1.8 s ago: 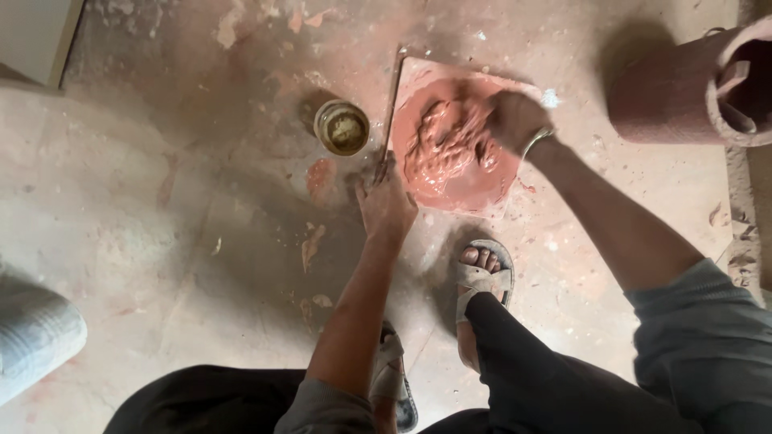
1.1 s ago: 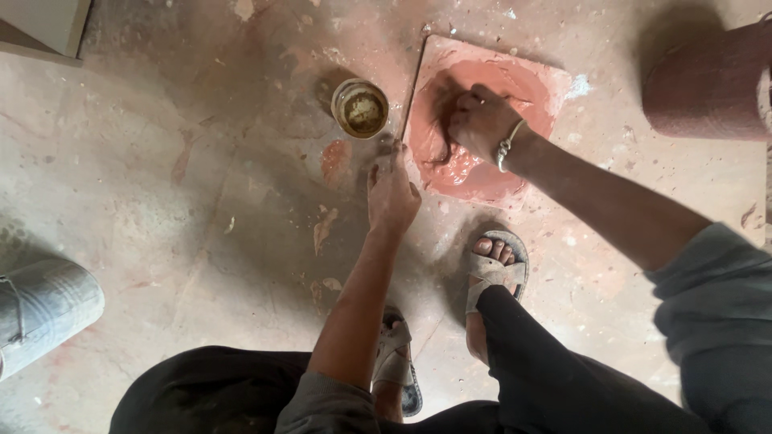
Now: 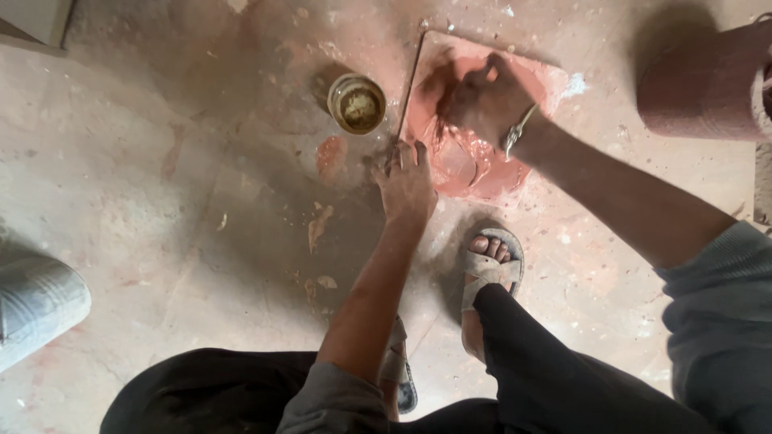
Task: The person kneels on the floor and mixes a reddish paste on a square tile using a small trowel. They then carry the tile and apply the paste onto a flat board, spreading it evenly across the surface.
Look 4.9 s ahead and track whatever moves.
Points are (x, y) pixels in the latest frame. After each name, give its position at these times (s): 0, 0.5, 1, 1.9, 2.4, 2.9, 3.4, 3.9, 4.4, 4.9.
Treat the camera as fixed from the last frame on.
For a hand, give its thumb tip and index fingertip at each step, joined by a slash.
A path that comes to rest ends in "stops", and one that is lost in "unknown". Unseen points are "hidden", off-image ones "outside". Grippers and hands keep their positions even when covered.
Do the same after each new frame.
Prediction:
small metal trowel: (448, 102) (520, 149) (492, 128) (502, 121) (468, 116) (473, 90) (440, 110) (454, 145) (500, 86) (466, 158)
right hand: (478, 111)/(467, 114) (510, 147)/(519, 148) (495, 126)/(490, 113) (484, 134)/(491, 109) (484, 120)/(484, 103) (480, 82)/(484, 69) (456, 120)/(436, 96) (470, 178)/(464, 174) (510, 127)/(502, 109) (495, 128)/(489, 136)

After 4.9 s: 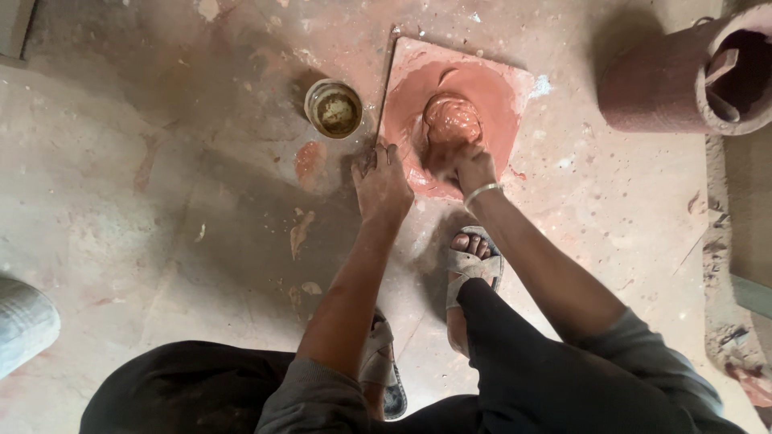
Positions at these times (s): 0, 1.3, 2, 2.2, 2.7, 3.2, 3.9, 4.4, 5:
small metal trowel: (444, 157) (451, 121) (458, 100) (407, 117) (435, 118) (477, 145) (442, 144) (466, 111) (451, 89)
left hand: (398, 178)/(390, 147) (404, 174)/(393, 140) (400, 185)/(384, 141) (398, 182)/(378, 130) (400, 185)/(386, 132) (404, 176)/(390, 132) (398, 180)/(392, 146) (399, 179)/(392, 148) (399, 181)/(388, 142)
right hand: (470, 128)/(465, 136) (458, 124)/(461, 118) (458, 95)/(453, 79) (425, 135)/(405, 130) (462, 137)/(456, 133) (477, 155)/(487, 149) (455, 172)/(464, 156) (460, 118)/(468, 109) (451, 93)/(454, 84)

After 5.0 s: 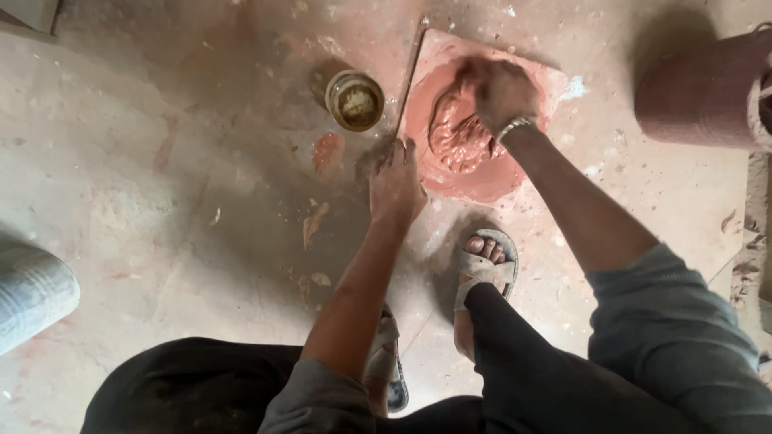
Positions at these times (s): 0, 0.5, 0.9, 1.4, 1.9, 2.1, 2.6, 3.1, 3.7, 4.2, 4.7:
small metal trowel: (478, 87) (456, 146) (473, 95) (472, 160) (463, 146) (495, 112) (464, 131) (441, 105) (462, 112) (505, 172) (479, 138)
right hand: (477, 92)/(481, 83) (469, 174)/(462, 171) (489, 122)/(467, 112) (487, 147)/(488, 151) (476, 152)/(471, 128) (488, 132)/(472, 111) (481, 135)/(480, 123) (467, 133)/(449, 117) (486, 134)/(463, 134) (511, 161)/(516, 154) (490, 143)/(490, 136)

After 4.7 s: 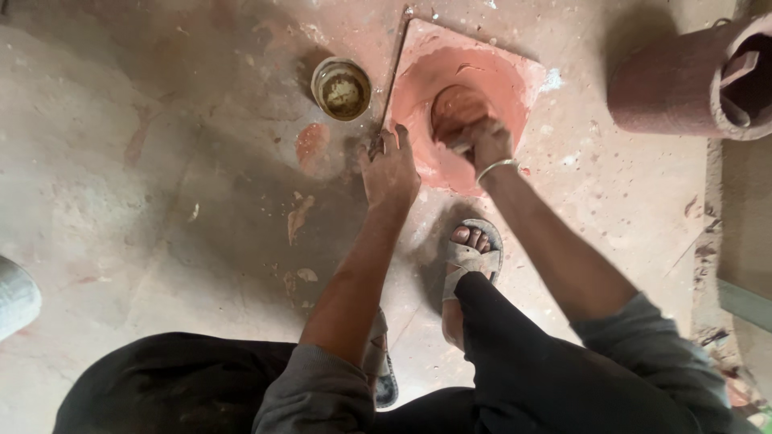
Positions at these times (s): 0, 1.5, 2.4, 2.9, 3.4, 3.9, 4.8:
small metal trowel: (460, 130) (447, 118) (443, 103) (466, 161) (464, 128) (444, 118) (498, 88)
right hand: (470, 135)/(470, 128) (463, 131)/(460, 122) (462, 119)/(445, 126) (482, 160)/(490, 153) (471, 140)/(458, 108) (454, 145)/(458, 137) (484, 78)/(492, 87)

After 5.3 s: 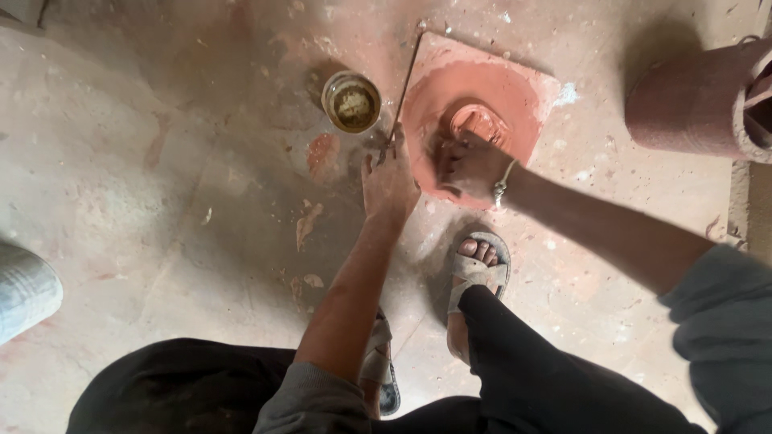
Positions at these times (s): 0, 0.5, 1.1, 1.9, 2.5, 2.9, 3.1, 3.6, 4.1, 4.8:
small metal trowel: (443, 154) (488, 100) (499, 118) (493, 120) (469, 139) (432, 114) (426, 147) (453, 119) (506, 172) (472, 153)
right hand: (456, 173)/(447, 171) (498, 134)/(490, 120) (499, 134)/(493, 115) (479, 136)/(477, 126) (477, 133)/(481, 130) (456, 144)/(438, 121) (448, 163)/(433, 160) (471, 129)/(462, 130) (499, 159)/(514, 169) (471, 183)/(461, 157)

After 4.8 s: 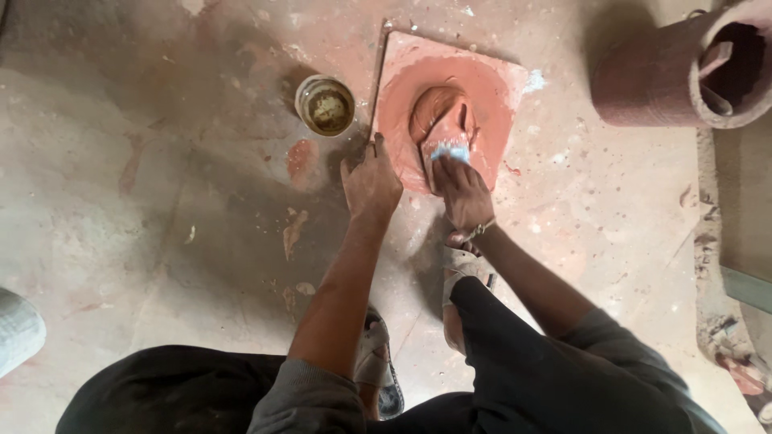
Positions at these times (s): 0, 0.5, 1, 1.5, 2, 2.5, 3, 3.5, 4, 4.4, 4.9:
small metal trowel: (448, 147) (436, 172) (497, 172) (506, 134) (438, 175) (447, 162) (454, 139) (434, 156) (444, 116) (436, 129) (449, 126)
right hand: (450, 176)/(437, 151) (449, 205)/(436, 190) (515, 163)/(517, 166) (515, 157)/(513, 151) (456, 185)/(455, 172) (456, 158)/(460, 154) (456, 143)/(452, 121) (451, 168)/(451, 157) (454, 131)/(428, 116) (450, 137)/(432, 121) (458, 115)/(457, 112)

